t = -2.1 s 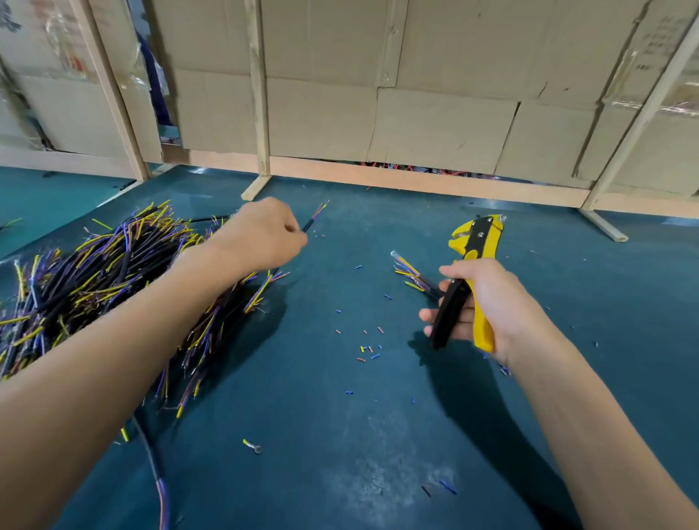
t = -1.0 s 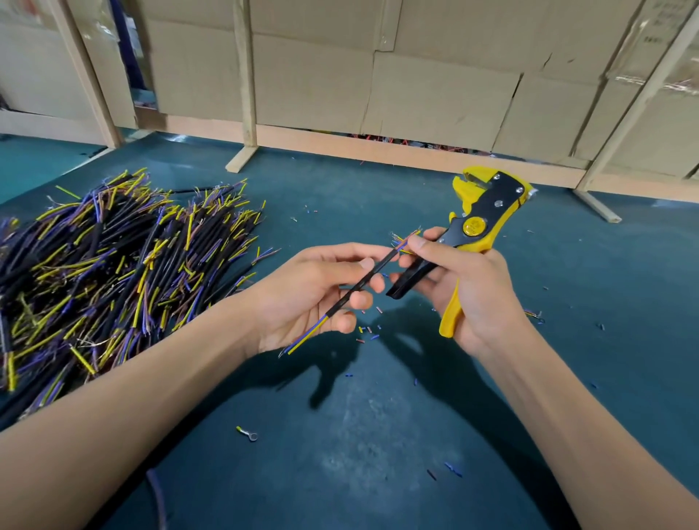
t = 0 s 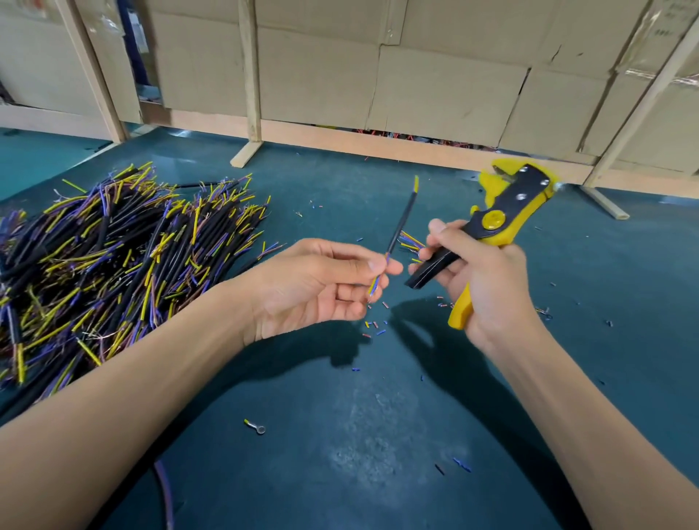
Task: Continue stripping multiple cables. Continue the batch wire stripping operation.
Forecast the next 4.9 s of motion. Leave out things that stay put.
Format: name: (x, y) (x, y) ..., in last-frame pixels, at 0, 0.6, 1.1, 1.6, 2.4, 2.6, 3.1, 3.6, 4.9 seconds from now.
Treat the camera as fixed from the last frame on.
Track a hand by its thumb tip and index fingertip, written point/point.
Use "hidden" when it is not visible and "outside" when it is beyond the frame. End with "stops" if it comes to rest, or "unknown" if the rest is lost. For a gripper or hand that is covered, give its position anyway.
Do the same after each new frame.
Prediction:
yellow and black wire stripper: (493, 223) (436, 241) (454, 235) (453, 235) (417, 254) (414, 259) (414, 263) (416, 264) (485, 234)
short black three-core cable: (398, 233) (367, 197) (368, 201) (340, 228) (306, 190) (304, 188) (305, 191) (305, 191) (255, 185)
left hand: (382, 272)/(400, 276) (368, 249)/(381, 240) (371, 264)/(382, 257) (369, 268)/(373, 266) (345, 214)/(356, 220) (343, 205)/(351, 213) (343, 215)/(346, 223) (345, 214)/(346, 221) (299, 188)/(311, 196)
right hand: (429, 229)/(443, 240) (373, 270)/(385, 264) (390, 261)/(404, 253) (387, 264)/(406, 251) (376, 296)/(378, 299) (374, 306)/(372, 304) (371, 306)/(378, 310) (370, 303)/(380, 312) (422, 248)/(445, 270)

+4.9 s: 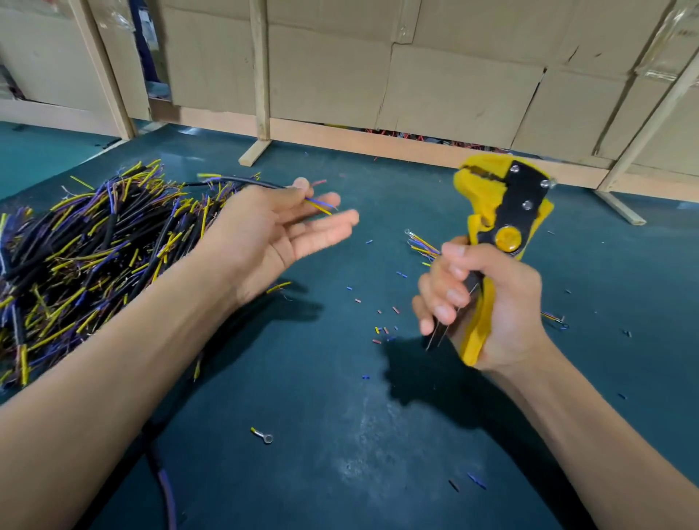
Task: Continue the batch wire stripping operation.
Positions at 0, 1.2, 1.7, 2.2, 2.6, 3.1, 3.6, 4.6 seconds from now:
yellow and black wire stripper: (506, 240) (470, 234) (483, 232) (440, 261) (434, 268) (430, 269) (432, 273) (445, 268)
short black three-core cable: (265, 185) (327, 202) (325, 211) (284, 188) (282, 188) (283, 204) (288, 203) (294, 195)
left hand: (310, 189)/(323, 197) (377, 234)/(383, 228) (376, 240)/(384, 235) (343, 202)/(352, 190) (345, 201)/(353, 187) (350, 207)/(358, 196) (358, 207)/(365, 196) (360, 213)/(369, 202)
right hand: (438, 253)/(462, 277) (402, 265)/(421, 257) (418, 255)/(432, 248) (387, 305)/(390, 304) (386, 313)/(383, 312) (382, 306)/(385, 312) (374, 304)/(386, 316) (387, 293)/(418, 310)

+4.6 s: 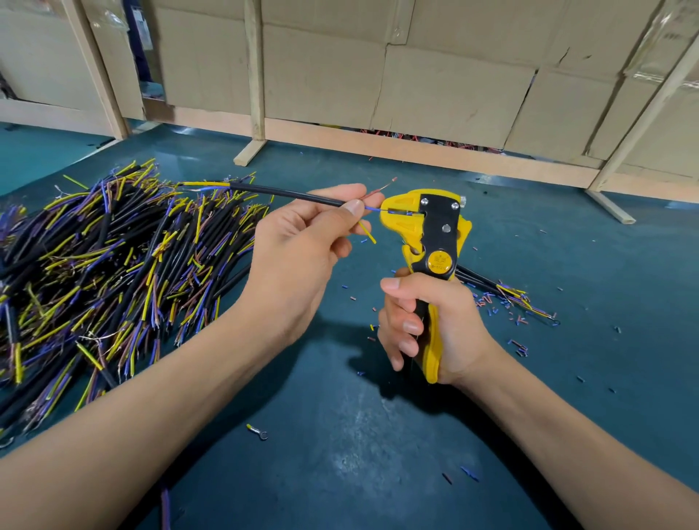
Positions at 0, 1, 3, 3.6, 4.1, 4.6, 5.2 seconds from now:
yellow and black wire stripper: (438, 264) (464, 246) (513, 224) (485, 239) (492, 239) (476, 241) (473, 246)
short black three-core cable: (289, 193) (329, 193) hidden hidden hidden hidden hidden
short black three-core cable: hidden hidden hidden hidden (311, 195) (355, 258) (334, 278)
left hand: (354, 211)/(364, 200) (363, 226)/(380, 234) (413, 224)/(410, 226) (255, 261)/(234, 254) (304, 199)/(305, 193) (367, 263)/(378, 241) (367, 266)/(385, 249)
right hand: (382, 290)/(412, 307) (408, 255)/(399, 260) (469, 224)/(458, 229) (440, 239)/(431, 259) (441, 242)/(437, 251) (420, 247)/(417, 243) (411, 259)/(406, 248)

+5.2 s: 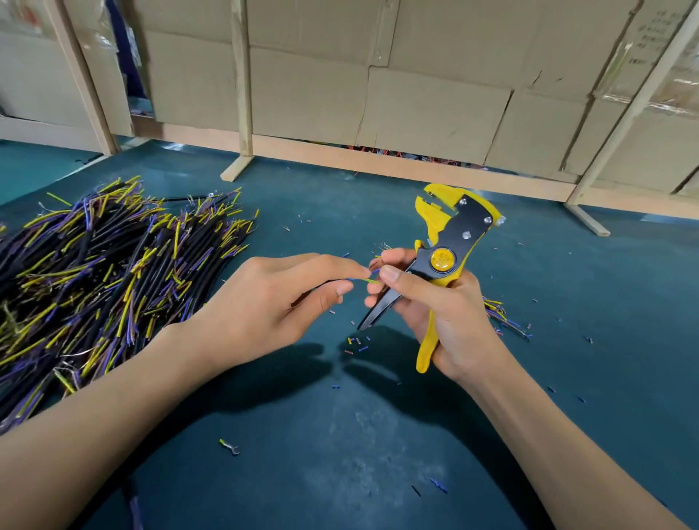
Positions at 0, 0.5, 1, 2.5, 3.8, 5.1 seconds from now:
yellow and black wire stripper: (442, 261) (442, 261) (441, 265) (388, 268) (412, 270) (359, 274)
short black three-core cable: (309, 293) (309, 287) (326, 288) (314, 292) (301, 271) (258, 245)
left hand: (341, 282)/(358, 265) (338, 276)/(349, 263) (327, 277)/(357, 271) (346, 277)/(341, 282) (332, 255)/(331, 256) (289, 227)/(294, 221)
right hand: (384, 275)/(380, 264) (381, 279)/(384, 265) (383, 277)/(389, 264) (370, 280)/(379, 271) (366, 278)/(369, 284) (347, 329)/(317, 316)

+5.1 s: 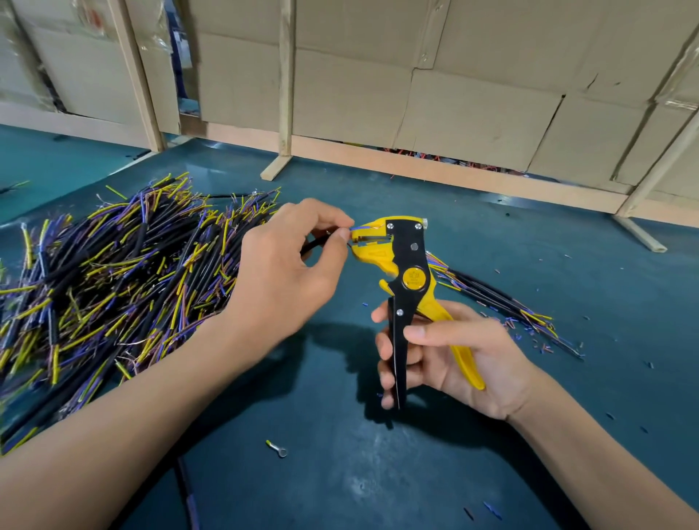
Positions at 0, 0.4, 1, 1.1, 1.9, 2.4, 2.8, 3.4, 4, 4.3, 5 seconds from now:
yellow and black wire stripper: (413, 281) (421, 278) (424, 279) (426, 280) (427, 281) (431, 282) (440, 275) (435, 275) (447, 267) (440, 272) (433, 278)
short black three-core cable: (309, 246) (318, 249) (317, 253) (316, 253) (316, 256) (320, 260) (325, 260) (312, 242) (305, 297) (311, 287) (314, 297)
left hand: (342, 228)/(347, 223) (338, 236)/(354, 228) (345, 234)/(355, 226) (346, 235)/(358, 227) (348, 238)/(358, 229) (354, 238)/(364, 229) (359, 243)/(370, 236) (351, 242)/(365, 239) (359, 240)/(374, 204) (346, 242)/(366, 203) (357, 228)/(356, 196)
right hand: (399, 337)/(366, 321) (398, 333)/(371, 315) (393, 338)/(378, 319) (394, 340)/(379, 320) (395, 343)/(386, 325) (405, 345)/(392, 331) (424, 338)/(414, 332) (419, 337)/(408, 329) (420, 326)/(402, 313) (414, 336)/(396, 321) (405, 343)/(389, 324)

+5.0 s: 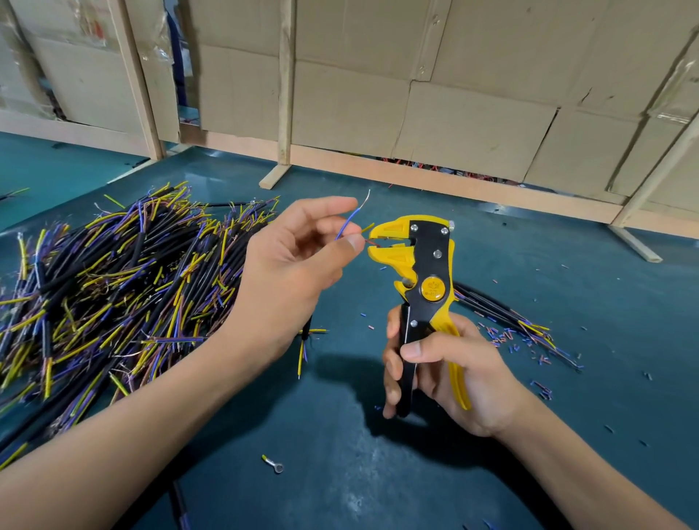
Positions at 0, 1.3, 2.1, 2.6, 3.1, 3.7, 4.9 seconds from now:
short black three-core cable: (311, 309) (323, 330) (323, 331) (322, 327) (320, 333) (315, 339) (345, 241)
left hand: (355, 240)/(354, 209) (355, 239)/(348, 220) (358, 243)/(347, 222) (359, 242)/(345, 217) (360, 246)/(345, 220) (358, 249)/(345, 225) (359, 240)/(346, 212)
right hand: (403, 356)/(387, 337) (397, 354)/(378, 336) (398, 354)/(381, 339) (401, 357)/(384, 342) (410, 357)/(393, 345) (419, 355)/(411, 347) (398, 361)/(388, 347)

